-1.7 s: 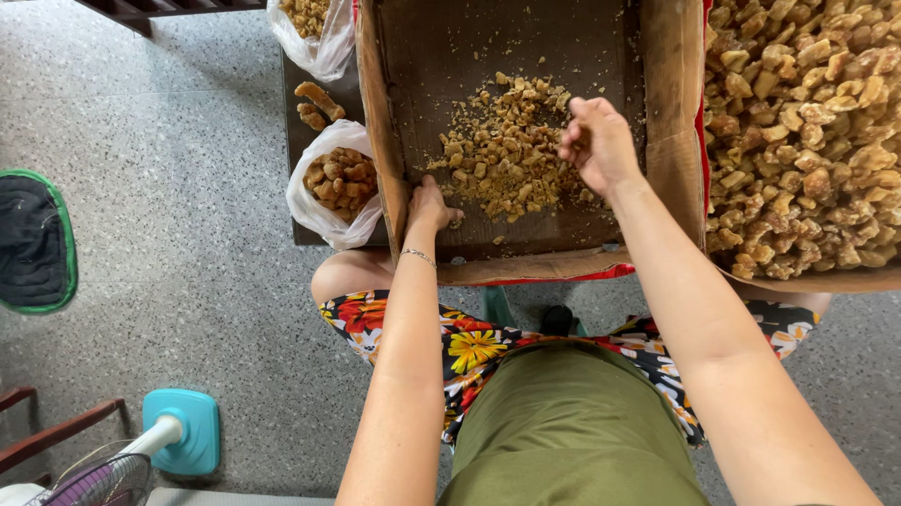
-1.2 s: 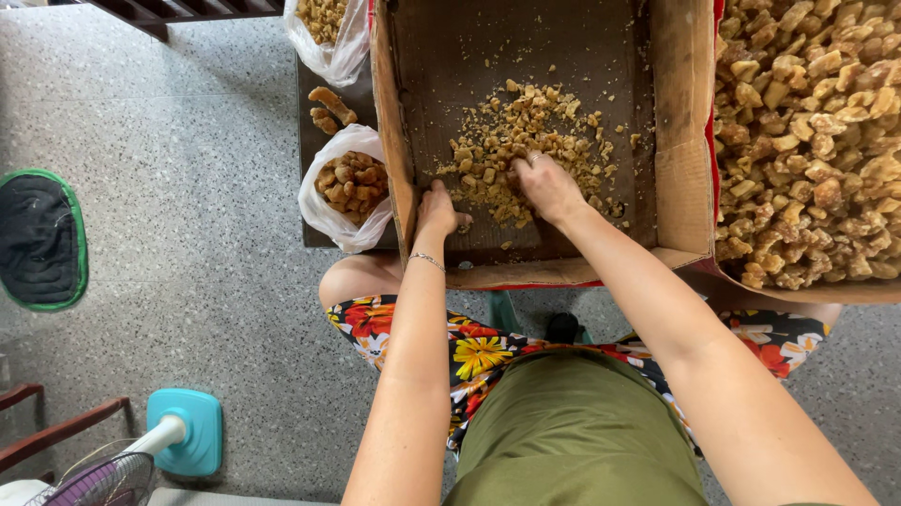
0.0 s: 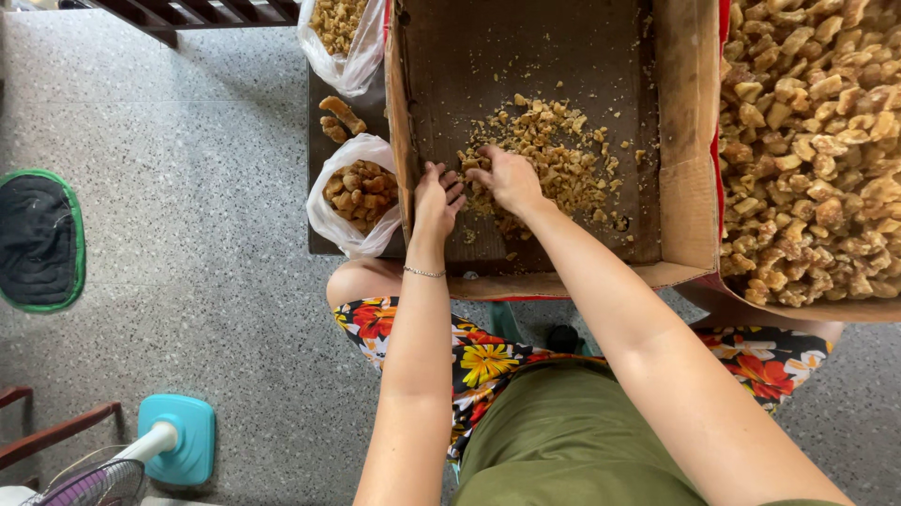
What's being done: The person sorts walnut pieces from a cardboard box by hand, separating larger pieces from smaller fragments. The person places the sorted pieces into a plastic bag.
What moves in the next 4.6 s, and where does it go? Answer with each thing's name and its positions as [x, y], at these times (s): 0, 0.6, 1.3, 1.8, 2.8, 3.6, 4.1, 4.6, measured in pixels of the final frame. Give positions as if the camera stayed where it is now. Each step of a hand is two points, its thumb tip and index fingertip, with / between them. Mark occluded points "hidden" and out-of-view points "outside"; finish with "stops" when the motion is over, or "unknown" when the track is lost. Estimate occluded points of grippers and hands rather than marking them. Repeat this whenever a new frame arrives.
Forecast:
handful of larger walnut pieces: hidden [465, 175] [462, 175] [459, 176] [791, 154] hidden hidden hidden
left hand: [429, 164]/[442, 164] [441, 156]/[474, 156] [435, 144]/[460, 149] [430, 145]/[455, 148] [798, 155]/[803, 128] [540, 141]/[542, 133] [558, 179]/[546, 138] [531, 110]/[540, 98]
right hand: [470, 173]/[483, 155] [473, 170]/[472, 158] [513, 168]/[507, 158] [515, 197]/[517, 191] [828, 127]/[778, 126] [688, 121]/[682, 112] [557, 192]/[563, 144] [622, 143]/[622, 132]

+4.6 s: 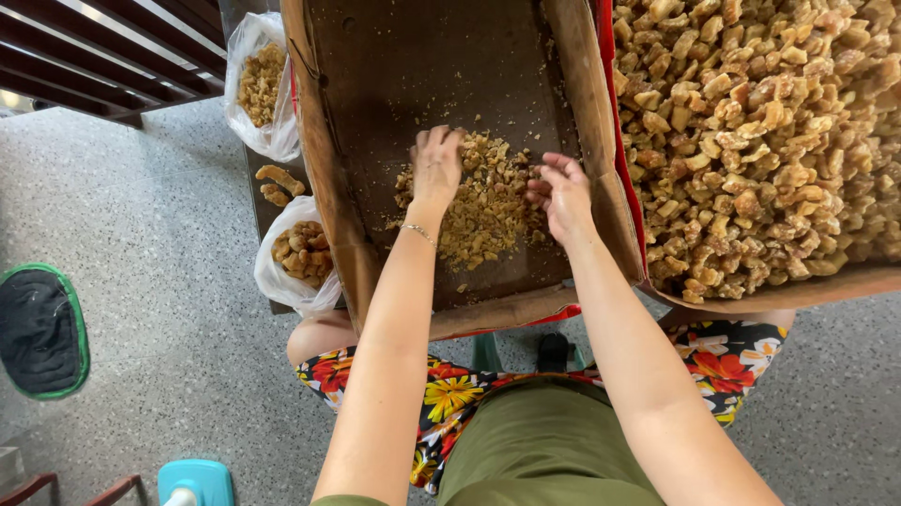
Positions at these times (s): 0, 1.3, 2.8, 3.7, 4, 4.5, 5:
handful of larger walnut pieces: hidden [557, 178] hidden [537, 167] [564, 174] [557, 175] [546, 164]
left hand: [454, 148]/[461, 135] [500, 163]/[508, 154] [471, 181]/[474, 167] [507, 158]/[506, 145] [480, 206]/[481, 203] [488, 236]/[488, 230] [442, 182]/[445, 175]
right hand: [542, 168]/[542, 156] [565, 157]/[558, 156] [531, 202]/[527, 192] [552, 140]/[533, 138] [569, 138]/[562, 158] [552, 149]/[544, 144] [522, 156]/[524, 150]

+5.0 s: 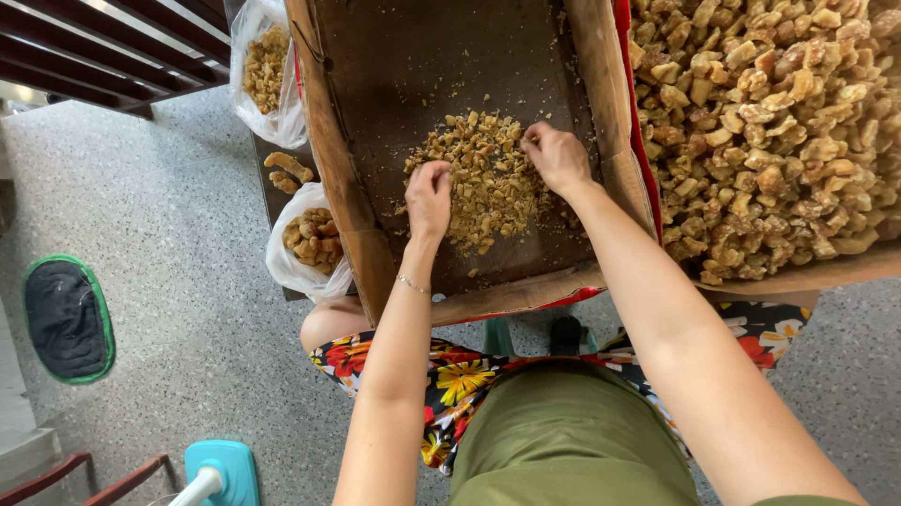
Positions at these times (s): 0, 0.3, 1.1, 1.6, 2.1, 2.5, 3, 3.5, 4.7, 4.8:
handful of larger walnut pieces: [552, 152] [543, 145] [541, 166] [545, 167] [542, 169] [540, 179] [528, 178] [531, 183] [523, 179] [522, 179]
left hand: [445, 173]/[448, 165] [469, 171]/[471, 160] [480, 149]/[476, 146] [463, 156]/[467, 147] [497, 176]/[495, 172] [453, 137]/[452, 120] [457, 154]/[463, 146] [390, 155]/[393, 142] [434, 173]/[432, 161] [437, 177]/[434, 165]
right hand: [527, 143]/[530, 136] [553, 131]/[545, 133] [555, 140]/[541, 146] [561, 137]/[546, 143] [558, 137]/[541, 142] [543, 145]/[533, 151] [539, 144]/[519, 152] [529, 152]/[519, 158] [530, 150]/[516, 152] [529, 150]/[514, 152]

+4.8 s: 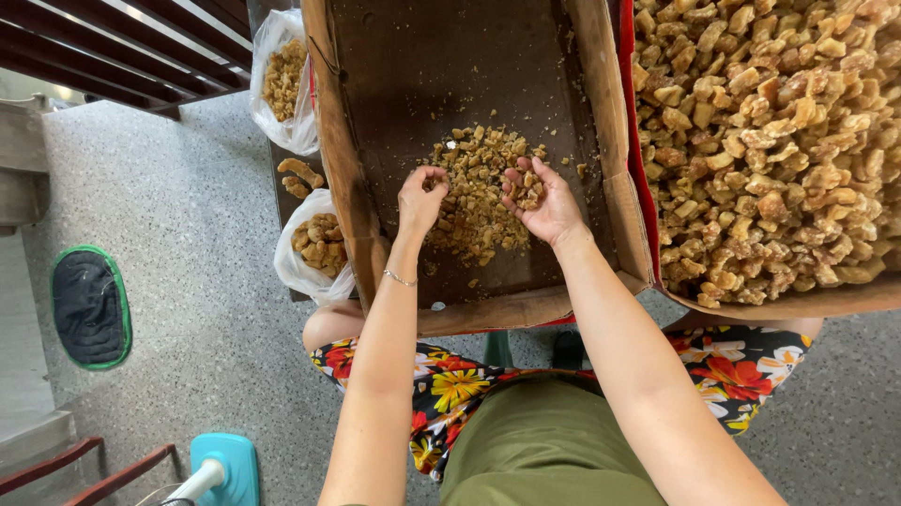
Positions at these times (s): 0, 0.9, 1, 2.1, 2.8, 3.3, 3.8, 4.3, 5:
handful of larger walnut pieces: [528, 190] [531, 192] [531, 192] [537, 201] [564, 196] [529, 201] [531, 198] [530, 198] [519, 202]
left hand: [445, 184]/[443, 173] [445, 144]/[444, 143] [442, 141]/[444, 141] [320, 170]/[321, 167] [327, 141]/[308, 122] [438, 197]/[444, 187] [445, 211]/[437, 199] [449, 191]/[457, 183] [473, 207]/[484, 199]
right hand: [536, 162]/[522, 163] [531, 165]/[522, 170] [532, 165]/[522, 170] [544, 171]/[530, 177] [572, 167]/[565, 170] [553, 172]/[521, 173] [541, 173]/[526, 172] [536, 181]/[533, 162] [533, 174]/[513, 175]

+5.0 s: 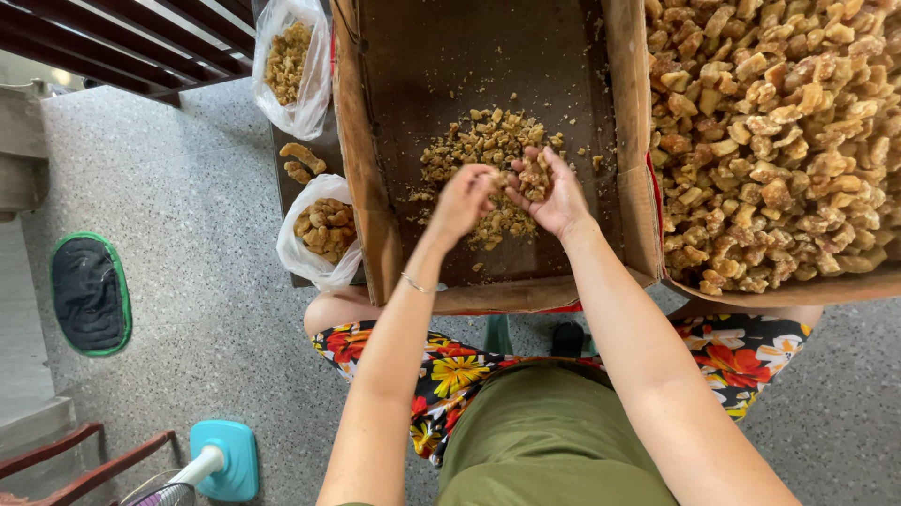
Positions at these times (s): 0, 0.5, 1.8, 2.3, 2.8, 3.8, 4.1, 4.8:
handful of larger walnut pieces: [534, 177] [547, 178] [537, 180] [763, 27] hidden hidden hidden hidden
left hand: [488, 181]/[498, 174] [424, 154]/[419, 139] [477, 168]/[479, 147] [437, 181]/[436, 168] [426, 183]/[427, 170] [429, 193]/[427, 184] [469, 189]/[472, 170] [460, 208]/[458, 191]
right hand: [550, 148]/[529, 150] [557, 150]/[541, 156] [548, 147]/[526, 152] outside/[746, 5] unknown

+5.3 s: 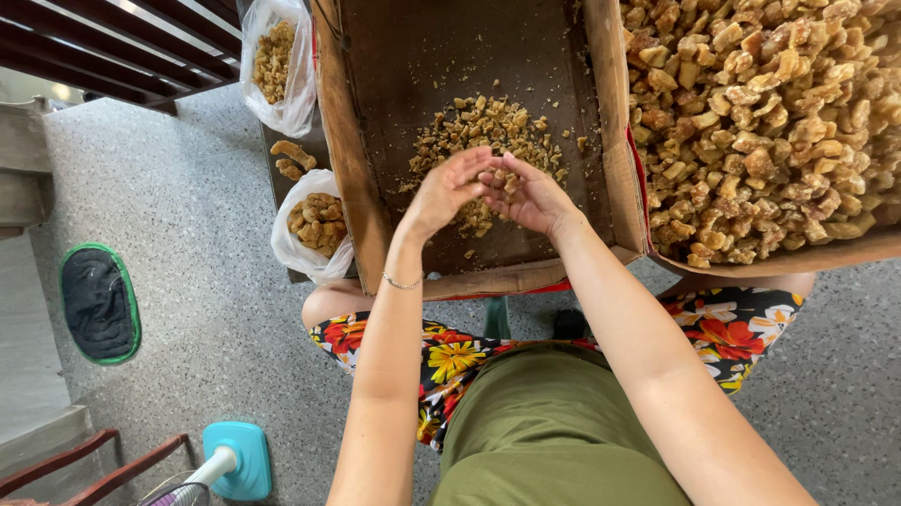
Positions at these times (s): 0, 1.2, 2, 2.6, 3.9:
handful of larger walnut pieces: [508, 183] [556, 163] [555, 165] [551, 166] [547, 168]
left hand: [479, 187]/[486, 151] [482, 197]/[477, 178] [443, 171]/[452, 162] [473, 179]/[481, 168] [444, 139]/[454, 119]
right hand: [510, 155]/[493, 164] [564, 130]/[551, 141] [567, 132]/[554, 142] [563, 132]/[551, 141] [557, 137]/[546, 146]

